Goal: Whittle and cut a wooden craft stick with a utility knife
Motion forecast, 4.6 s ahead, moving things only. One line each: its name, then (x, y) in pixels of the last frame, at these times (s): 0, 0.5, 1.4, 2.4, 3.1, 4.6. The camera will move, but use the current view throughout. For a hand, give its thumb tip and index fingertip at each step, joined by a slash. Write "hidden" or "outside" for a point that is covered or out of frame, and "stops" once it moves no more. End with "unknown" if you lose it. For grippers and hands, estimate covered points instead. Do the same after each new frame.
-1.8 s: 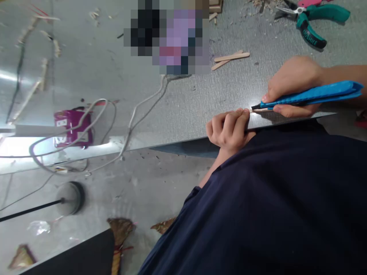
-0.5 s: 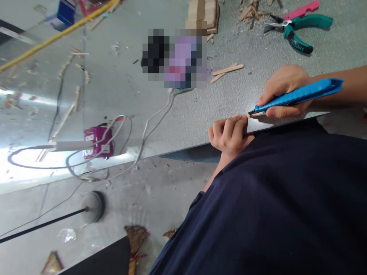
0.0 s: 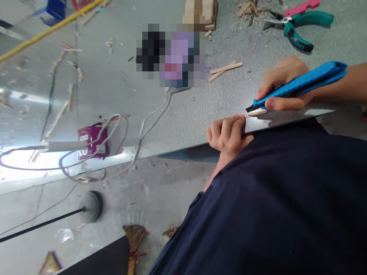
blue utility knife: (296, 86) (294, 88) (293, 80) (286, 78) hidden (288, 69)
right hand: (265, 104)/(259, 100) (264, 109)/(258, 104) (258, 101)/(258, 100) (252, 112)/(255, 103) unknown

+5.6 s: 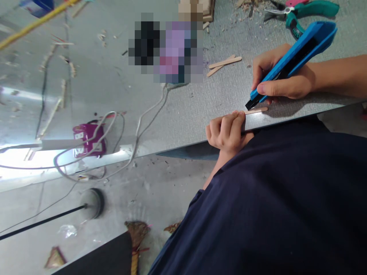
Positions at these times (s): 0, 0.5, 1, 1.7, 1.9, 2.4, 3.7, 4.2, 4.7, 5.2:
blue utility knife: (290, 63) (292, 75) (296, 86) (309, 80) (305, 63) (296, 74) (297, 74) (297, 75) (297, 76) (298, 82)
right hand: (252, 93)/(257, 91) (254, 108)/(260, 102) (260, 105)/(255, 100) (265, 92)/(262, 92) (264, 82)/(262, 82) (259, 99)/(259, 95) (260, 100)/(258, 95) (258, 101)/(261, 93) (257, 106)/(259, 102) (256, 107)/(258, 102)

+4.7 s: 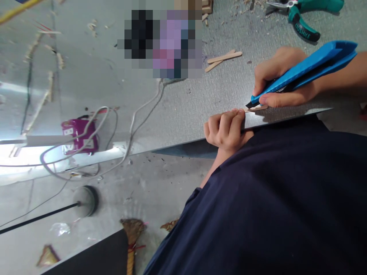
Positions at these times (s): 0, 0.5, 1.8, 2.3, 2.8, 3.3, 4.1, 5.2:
blue utility knife: (300, 73) (300, 79) (302, 71) (293, 83) (293, 92) (291, 92) (295, 88) (294, 89)
wooden craft stick: (251, 109) (251, 110) (245, 102) (248, 98) stops

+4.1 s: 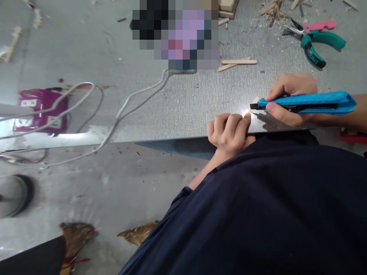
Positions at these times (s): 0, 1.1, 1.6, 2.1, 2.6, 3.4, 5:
blue utility knife: (303, 104) (302, 105) (301, 103) (307, 91) (319, 113) (301, 122) (301, 123)
wooden craft stick: (253, 106) (253, 106) (253, 105) (256, 115) (260, 113) (259, 116) (258, 115)
left hand: (250, 125)/(252, 118) (253, 126)/(251, 115) (252, 126)/(252, 115) (254, 127)/(256, 121) (257, 131)/(253, 121) (249, 123)/(255, 124) (249, 123)/(258, 124)
right hand: (263, 111)/(267, 106) (265, 112)/(268, 109) (266, 120)/(265, 107) (271, 89)/(266, 97) (321, 103)/(308, 106) outside/(306, 131) outside/(302, 132)

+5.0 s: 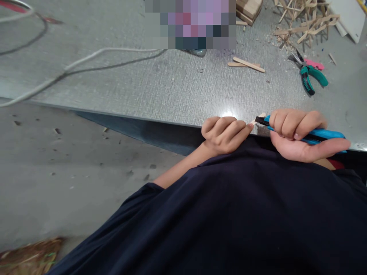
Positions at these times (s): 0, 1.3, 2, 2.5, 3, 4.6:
blue utility knife: (304, 132) (306, 141) (314, 132) (313, 135) (311, 135) hidden
left hand: (245, 126)/(254, 128) (248, 125)/(250, 128) (244, 126)/(249, 126) (248, 134)/(251, 123) (247, 136)/(248, 122) (250, 135)/(252, 118)
right hand: (360, 141)/(298, 141) (287, 132)/(283, 142) (341, 128)/(296, 139) (354, 131)/(301, 142) (346, 133)/(299, 144) unknown

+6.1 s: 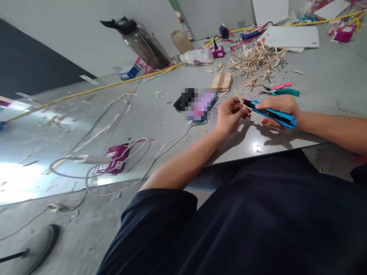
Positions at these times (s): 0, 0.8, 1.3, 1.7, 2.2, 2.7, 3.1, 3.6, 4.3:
blue utility knife: (271, 113) (273, 105) (273, 103) (274, 101) (273, 98) (275, 95) (285, 99) (280, 125) (277, 128)
wooden craft stick: (241, 102) (242, 103) (242, 104) (243, 104) (243, 103) (246, 106) (251, 114) (251, 134) (251, 134)
left hand: (248, 109)/(245, 103) (246, 110)/(246, 108) (245, 111)/(246, 110) (246, 110)/(247, 109) (248, 110)/(247, 109) (249, 111)/(248, 109) (245, 123)/(247, 118) (243, 133)/(243, 129) (251, 131)/(246, 132)
right hand: (272, 130)/(254, 111) (262, 107)/(256, 103) (262, 103)/(257, 101) (262, 101)/(259, 98) (262, 96)/(260, 95) (266, 84)/(263, 94) (273, 99)/(269, 95) (267, 131)/(263, 127) (269, 138)/(259, 130)

